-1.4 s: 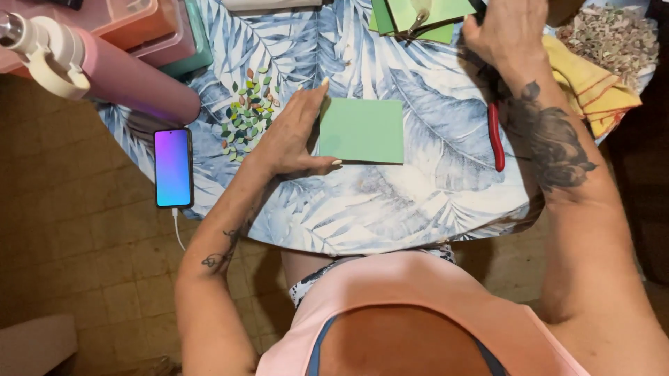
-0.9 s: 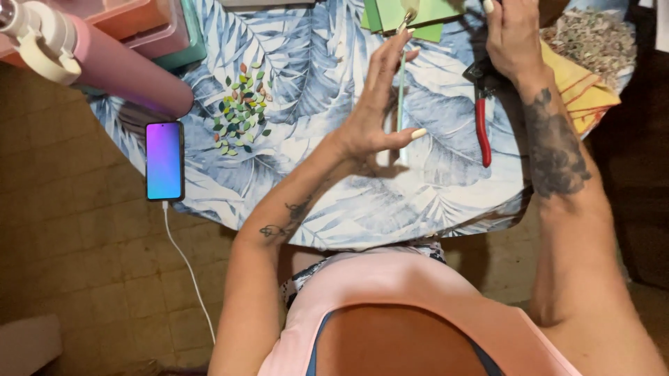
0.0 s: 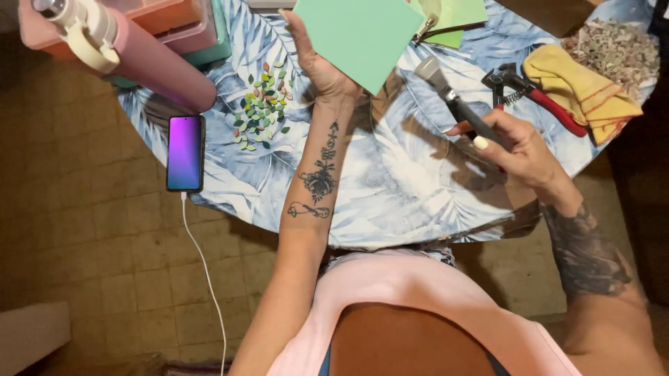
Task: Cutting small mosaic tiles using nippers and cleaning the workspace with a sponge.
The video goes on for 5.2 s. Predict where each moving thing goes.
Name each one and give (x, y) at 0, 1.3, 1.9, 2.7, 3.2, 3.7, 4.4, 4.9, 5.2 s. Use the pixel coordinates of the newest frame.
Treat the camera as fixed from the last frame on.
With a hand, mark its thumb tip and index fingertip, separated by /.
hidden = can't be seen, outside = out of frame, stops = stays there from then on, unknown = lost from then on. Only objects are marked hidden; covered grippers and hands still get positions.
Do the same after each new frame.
mint green square glass tile: (358, 37) (372, 18) (384, 9) (382, 20) (384, 19) (384, 16) (379, 26) (349, 28) (356, 36)
black-handled running pliers: (460, 107) (424, 116) (426, 114) (425, 104) (421, 97) (424, 108) (417, 149) stops
clear-handled glass cutter: (429, 15) (429, 15) (429, 15) (429, 15) (429, 15) (429, 15) (429, 15) (422, 4) (411, 101)
left hand: (288, 27)/outside (303, 26)/outside (312, 12)/outside (300, 18)/outside (312, 2)/outside (316, 0)/outside (328, 6)/outside (318, 18)/outside (335, 26)/(339, 4)
right hand: (477, 144)/(467, 134) (441, 146)/(431, 137) (441, 143)/(437, 137) (448, 131)/(443, 97) (441, 117)/(441, 121) (437, 134)/(421, 115) (438, 30)/(441, 27) (442, 19)/(448, 23) (430, 82)/(437, 80)

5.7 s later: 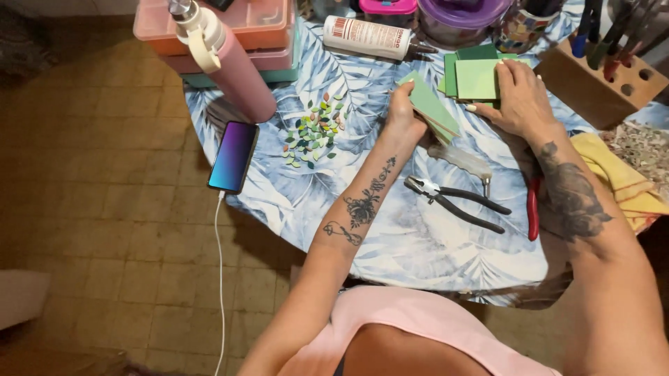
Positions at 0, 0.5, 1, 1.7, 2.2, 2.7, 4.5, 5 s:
mint green square glass tile: (431, 106) (447, 108) (479, 113) (433, 117) (438, 125) (472, 50) hidden hidden
clear-handled glass cutter: (463, 162) (463, 162) (463, 162) (463, 162) (463, 162) (463, 162) (463, 162) (457, 132)
stack of green glass sheets: (477, 77) (486, 66) (480, 77) (484, 75) (482, 73) hidden (496, 74) (488, 86)
left hand: (413, 83)/(425, 82) (419, 95)/(435, 89) (448, 81)/(467, 74) (433, 80)/(446, 103) (436, 84)/(452, 105) (466, 58)/(466, 64) (476, 89)/(506, 42) unknown
right hand: (474, 108)/(497, 65) (504, 80)/(504, 72) (503, 84)/(503, 77) (487, 99)/(477, 84) (479, 109)/(502, 81) unknown

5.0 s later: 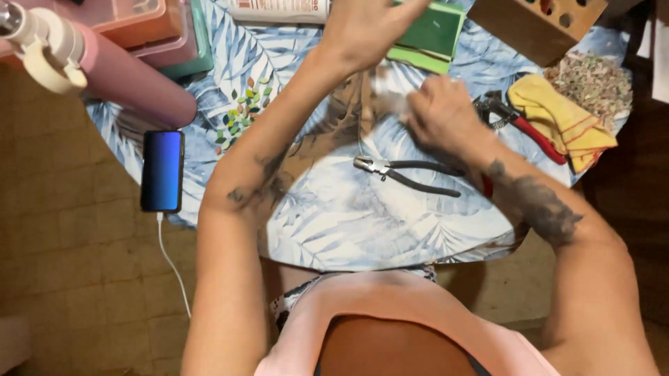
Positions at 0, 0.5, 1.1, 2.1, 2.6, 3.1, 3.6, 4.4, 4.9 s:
narrow mint green glass strip: hidden (308, 122) (294, 142) (325, 139) (326, 137) (323, 127) (338, 138) (338, 133) (336, 145)
black-handled running pliers: (403, 173) (403, 173) (381, 101) (364, 73) stops
red-handled tile nippers: (508, 123) (508, 123) (508, 123) (531, 142) (476, 137) (384, 113) (368, 107) (379, 116) (372, 135)
clear-handled glass cutter: (395, 102) (406, 87) (427, 59) stops

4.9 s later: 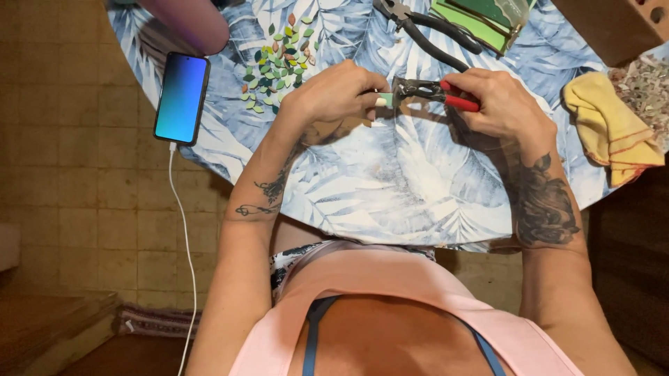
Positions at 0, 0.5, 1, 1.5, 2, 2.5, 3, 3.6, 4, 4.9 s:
narrow mint green glass strip: (383, 99) (381, 99) (375, 86) (373, 81) (378, 87) (378, 87) (383, 90) (383, 90) (384, 91) (380, 88)
red-handled tile nippers: (433, 92) (432, 95) (436, 88) (435, 81) (433, 86) (433, 88) (442, 78) (433, 90) stops
left hand: (381, 97)/(384, 109) (376, 98)/(375, 107) (361, 80)/(360, 94) (358, 76)/(358, 87) (364, 81)/(362, 94) (368, 82)/(362, 96) (370, 83)/(368, 95) (374, 85)/(371, 99) (374, 85)/(374, 96) (371, 82)/(371, 89)
right hand: (464, 107)/(445, 79) (468, 109)/(447, 83) (467, 107)/(462, 88) (460, 98)/(461, 73) (461, 105)/(457, 76) (462, 106)/(458, 79) (461, 94)/(463, 71) (461, 108)/(454, 77) (462, 111)/(458, 82) (458, 105)/(454, 73)

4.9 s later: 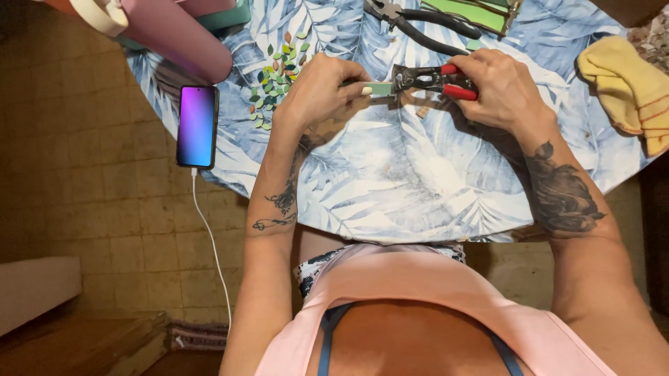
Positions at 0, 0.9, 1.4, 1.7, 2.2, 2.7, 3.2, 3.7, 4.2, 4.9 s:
narrow mint green glass strip: (377, 89) (370, 79) (372, 84) (373, 82) (373, 81) (367, 84) (365, 85) (365, 83) (375, 87) (378, 86)
red-handled tile nippers: (432, 79) (442, 64) (434, 77) (434, 78) (441, 74) (430, 74) (424, 77) (429, 72) (427, 78) (427, 81)
left hand: (368, 85)/(368, 91) (353, 79)/(354, 82) (359, 79)/(359, 84) (361, 79)/(360, 85) (361, 78)/(361, 86) (357, 80)/(355, 86) (355, 82)/(352, 88) (355, 80)/(355, 87) (365, 81)/(365, 88) (367, 81)/(368, 86)
right hand: (462, 94)/(453, 63) (473, 78)/(480, 70) (464, 93)/(458, 58) (464, 95)/(459, 61) (471, 85)/(476, 76) (455, 90)/(447, 55) (453, 94)/(440, 65) (459, 80)/(458, 73) (450, 92)/(442, 58) (454, 93)/(445, 65)

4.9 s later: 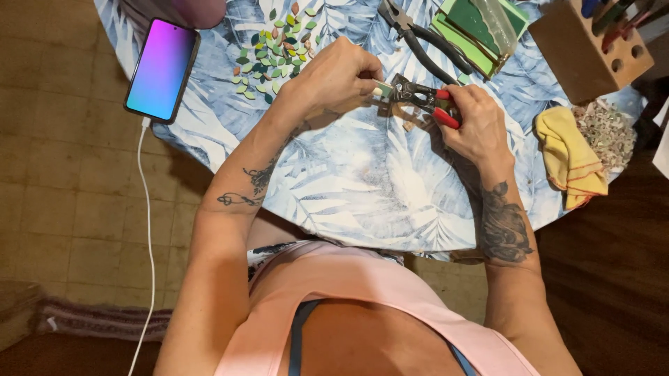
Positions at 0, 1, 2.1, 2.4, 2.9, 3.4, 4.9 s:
narrow mint green glass strip: (384, 90) (389, 86) (391, 93) (393, 92) (392, 89) (395, 77) hidden
red-handled tile nippers: (424, 99) (432, 94) (429, 99) (434, 102) (427, 98) (450, 78) (445, 86)
left hand: (375, 81)/(374, 87) (377, 80)/(382, 86) (382, 83)/(387, 89) (387, 94)/(389, 95) (384, 82)/(389, 88) (387, 77)/(397, 71) (424, 97)/(431, 72)
right hand: (446, 118)/(445, 90) (454, 114)/(453, 84) (446, 119)/(451, 87) (450, 120)/(446, 100) (452, 116)/(454, 100) (473, 99)/(477, 81) (451, 108)/(475, 84)

